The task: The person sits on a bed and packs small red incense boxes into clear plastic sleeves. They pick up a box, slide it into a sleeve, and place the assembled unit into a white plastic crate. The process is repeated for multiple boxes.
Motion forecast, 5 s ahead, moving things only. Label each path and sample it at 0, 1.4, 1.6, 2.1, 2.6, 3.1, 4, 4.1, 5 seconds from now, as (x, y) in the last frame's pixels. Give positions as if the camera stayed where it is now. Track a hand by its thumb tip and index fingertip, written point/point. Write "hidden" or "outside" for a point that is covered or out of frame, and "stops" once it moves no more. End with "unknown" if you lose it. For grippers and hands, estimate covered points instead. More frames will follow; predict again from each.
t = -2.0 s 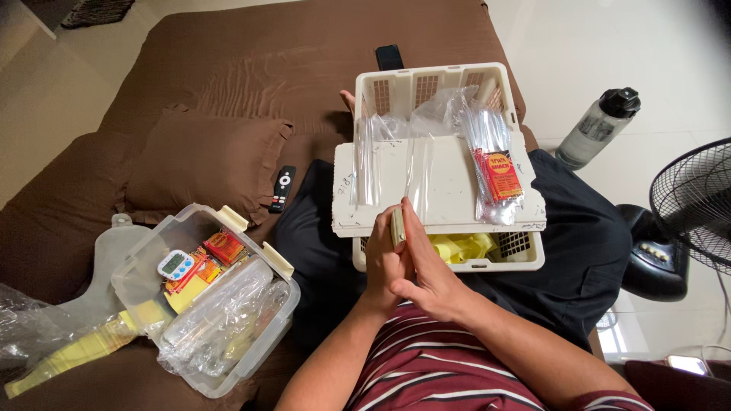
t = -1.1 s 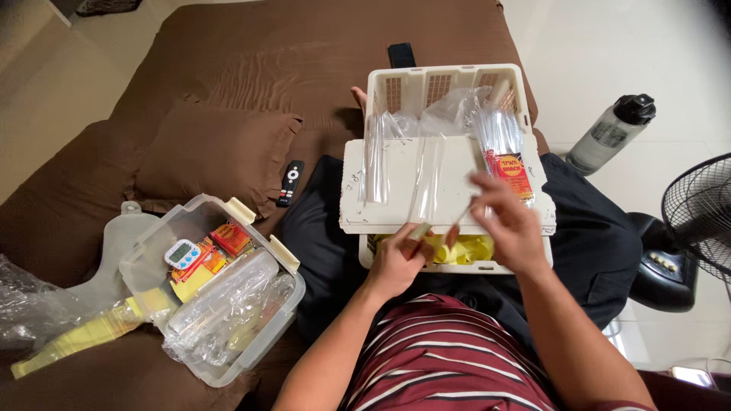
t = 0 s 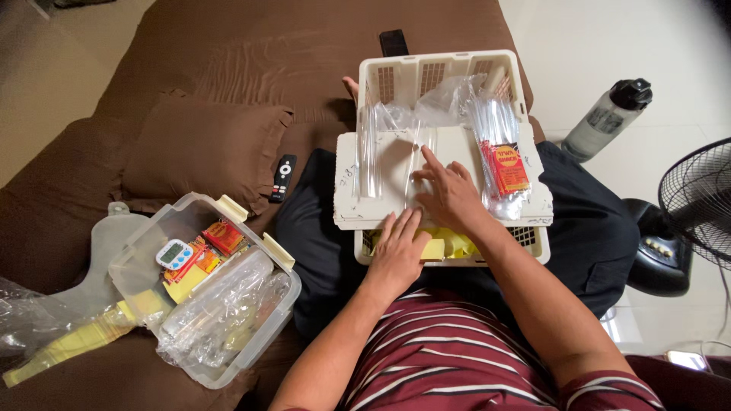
stack of red labels with yellow backing: (431, 248) (435, 254) (435, 253) (433, 255) (435, 252) (434, 254) (434, 252) (434, 254) (396, 228)
red snack label: (409, 145) (419, 185) (419, 185) (420, 186) (414, 191) (418, 188) (418, 185) (418, 185) (517, 165)
clear plastic sleeve: (419, 171) (419, 171) (419, 171) (419, 171) (419, 171) (419, 171) (422, 165) (420, 166) (511, 148)
left hand: (416, 258)/(424, 241) (413, 255)/(430, 245) (419, 253)/(429, 245) (411, 254)/(432, 246) (415, 255)/(432, 243) (416, 260)/(432, 245) (420, 260)/(434, 242) (414, 256)/(434, 241) (401, 218)/(407, 206)
right hand: (420, 201)/(428, 149) (422, 198)/(432, 167) (423, 198)/(432, 167) (426, 180)/(446, 150) (411, 197)/(408, 170) (412, 164)/(416, 136) (415, 183)/(422, 158) (422, 180)/(425, 152) (416, 266)/(394, 201)

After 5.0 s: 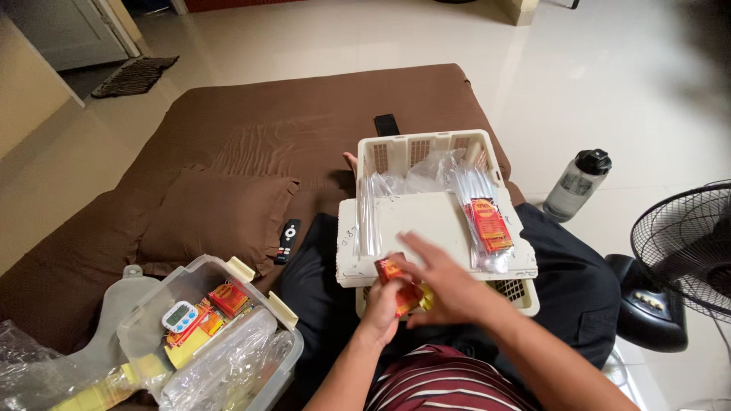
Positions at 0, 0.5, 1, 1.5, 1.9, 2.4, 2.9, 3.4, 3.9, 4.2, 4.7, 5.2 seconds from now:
stack of red labels with yellow backing: (397, 285) (420, 258) (433, 260) (431, 277) (441, 289) (440, 290) (428, 312) (383, 298) (350, 294) (354, 295) (390, 271) (386, 265)
black remote control: (287, 241) (287, 241) (304, 227) (336, 204) (318, 235) (316, 247) (307, 250) stops
clear plastic sleeve: hidden hidden hidden hidden hidden hidden hidden hidden (383, 216) (391, 216) (431, 230) (429, 227)
left hand: (402, 276)/(408, 265) (344, 212)/(341, 217) (306, 240)/(294, 233) (335, 202)/(337, 211) (321, 229)/(320, 238) (312, 236)/(297, 226) (438, 314)/(443, 282) (391, 290)/(394, 278) (358, 282)/(361, 279) (363, 282)/(365, 279) (399, 281)/(400, 265) (389, 271)/(390, 255)
right hand: (417, 323)/(395, 259) (411, 284)/(411, 237) (423, 282)/(425, 240) (417, 298)/(425, 254) (428, 313)/(431, 265) (427, 315)/(431, 259) (429, 335)/(418, 284) (405, 333)/(394, 263) (385, 266)/(381, 248) (381, 286)/(383, 245) (424, 275)/(425, 244) (427, 266)/(429, 242)

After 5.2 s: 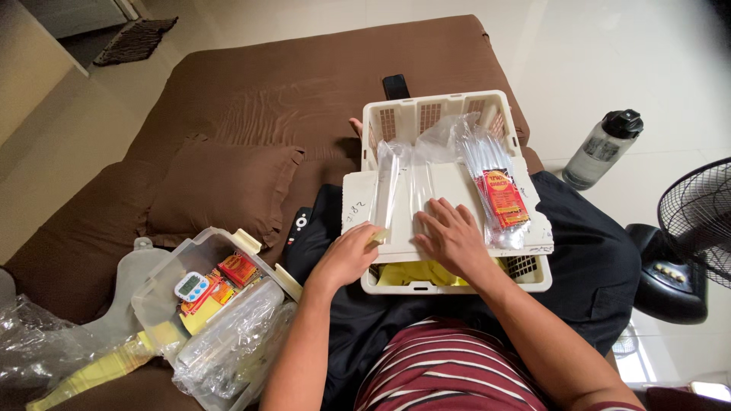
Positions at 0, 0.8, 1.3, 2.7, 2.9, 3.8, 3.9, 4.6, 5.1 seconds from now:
stack of red labels with yellow backing: (376, 240) (420, 279) (419, 248) (417, 264) (415, 271) (433, 275) (433, 275) (433, 282) (433, 282)
red snack label: hidden hidden hidden (464, 265) (451, 246) (409, 181) (410, 181) (421, 202) (415, 212)
left hand: (379, 246)/(380, 228) (429, 268)/(438, 253) (425, 252)/(423, 231) (433, 275)/(433, 260) (414, 269)/(419, 255) (420, 284)/(426, 264) (420, 286)/(426, 266) (417, 285)/(428, 272) (419, 286)/(428, 273)
right hand: (419, 238)/(422, 213) (424, 311)/(392, 248) (434, 255)/(426, 231) (473, 251)/(473, 234) (467, 240)/(505, 184) (427, 230)/(430, 189) (428, 227)/(430, 187) (431, 205)/(439, 184) (424, 212)/(433, 192)

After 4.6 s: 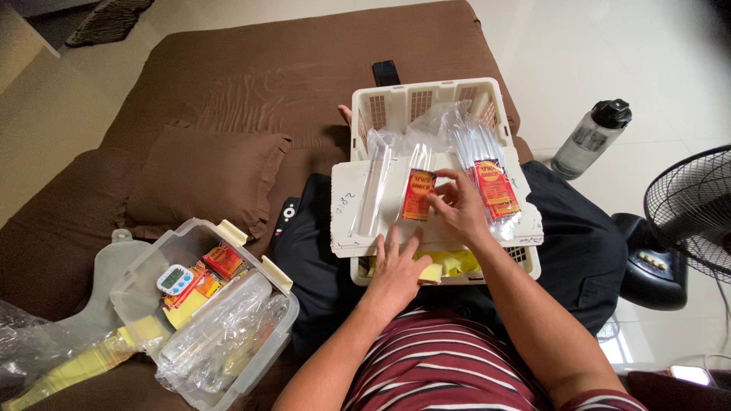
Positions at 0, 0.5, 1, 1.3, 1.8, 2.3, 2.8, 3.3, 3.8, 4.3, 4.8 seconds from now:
stack of red labels with yellow backing: (429, 274) (430, 274) (429, 274) (428, 273) (431, 274) (430, 275) (380, 246) (316, 250) (322, 252) (383, 257) (368, 237)
red snack label: (418, 194) (413, 203) (413, 205) (416, 206) (416, 208) (416, 208) (486, 184) (499, 185) stops
clear plastic sleeve: (418, 180) (418, 180) (418, 180) (418, 180) (418, 180) (421, 191) (482, 170) (494, 170) stops
clear plastic sleeve: hidden hidden hidden hidden hidden hidden hidden (378, 187) (367, 202) (406, 171) (420, 186)
left hand: (414, 278)/(425, 264) (415, 278)/(425, 265) (411, 274)/(425, 264) (414, 276)/(427, 262) (420, 277)/(427, 262) (416, 277)/(428, 263) (395, 241)/(399, 238) (320, 238)/(326, 234) (329, 241)/(336, 238) (381, 267)/(381, 244) (375, 242)/(372, 227)
right hand: (428, 197)/(436, 176) (421, 204)/(430, 184) (409, 221)/(427, 186) (418, 213)/(429, 184) (418, 193)/(426, 165) (424, 192)/(447, 155) (489, 170)/(504, 137) (368, 240)/(372, 203) (369, 239)/(370, 232) (434, 178)/(434, 172) (414, 239)/(415, 224)

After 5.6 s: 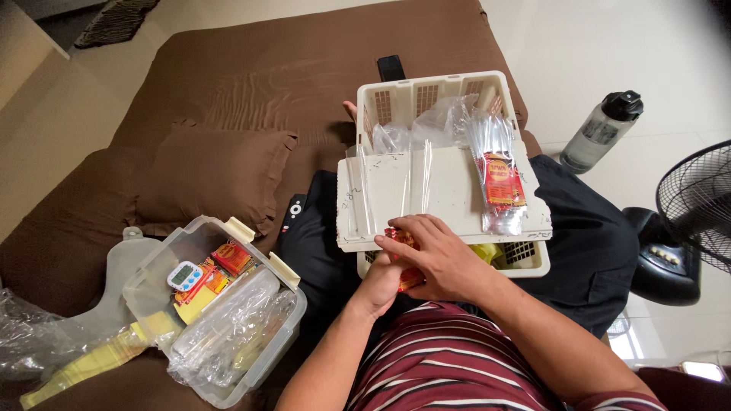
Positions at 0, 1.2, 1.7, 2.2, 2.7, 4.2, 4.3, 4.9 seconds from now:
stack of red labels with yellow backing: (404, 258) (409, 241) (402, 248) (411, 252) (417, 264) (436, 274) stops
red snack label: hidden hidden (456, 231) (449, 258) (421, 202) (417, 194) (417, 200) (415, 201)
left hand: (415, 254)/(423, 238) (423, 247)/(411, 220) (422, 255)/(424, 241) (429, 262)/(425, 250) (415, 265)/(418, 249) (423, 273)/(434, 261) stops
right hand: (407, 290)/(373, 237) (398, 296)/(418, 218) (466, 221)/(470, 213) (466, 248)/(467, 234) (434, 260)/(443, 209) (426, 196)/(431, 172) (426, 201)/(432, 178) (417, 220)/(430, 180)

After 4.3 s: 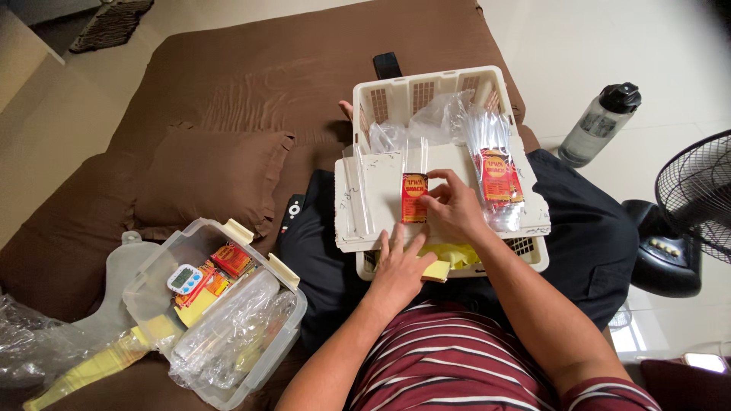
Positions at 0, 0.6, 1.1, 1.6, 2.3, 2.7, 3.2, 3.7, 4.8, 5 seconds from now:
stack of red labels with yellow backing: (435, 271) (436, 269) (431, 267) (431, 266) (434, 268) (430, 267) (399, 254) (398, 239) (402, 242) (412, 246)
red snack label: (413, 198) (412, 199) (415, 198) (414, 199) (413, 200) (449, 173) (488, 168) (499, 178) stops
clear plastic sleeve: (415, 178) (415, 178) (415, 178) (415, 178) (413, 181) (453, 157) (486, 153) (493, 163) stops
red snack label: hidden hidden hidden hidden hidden hidden hidden hidden (447, 225) (445, 280)
left hand: (415, 270)/(432, 258) (416, 270)/(432, 260) (412, 270)/(430, 255) (413, 270)/(428, 255) (412, 271)/(430, 259) (430, 275)/(436, 257) (412, 252)/(417, 251) (410, 239)/(413, 229) (422, 244)/(423, 239) (425, 249)/(430, 241)
right hand: (423, 198)/(429, 175) (414, 217)/(426, 177) (415, 218)/(427, 174) (423, 181)/(434, 153) (408, 178)/(409, 168) (463, 150)/(489, 117) (472, 179)/(497, 133) (413, 231)/(410, 214) (463, 207)/(460, 204) (442, 274)/(445, 266)

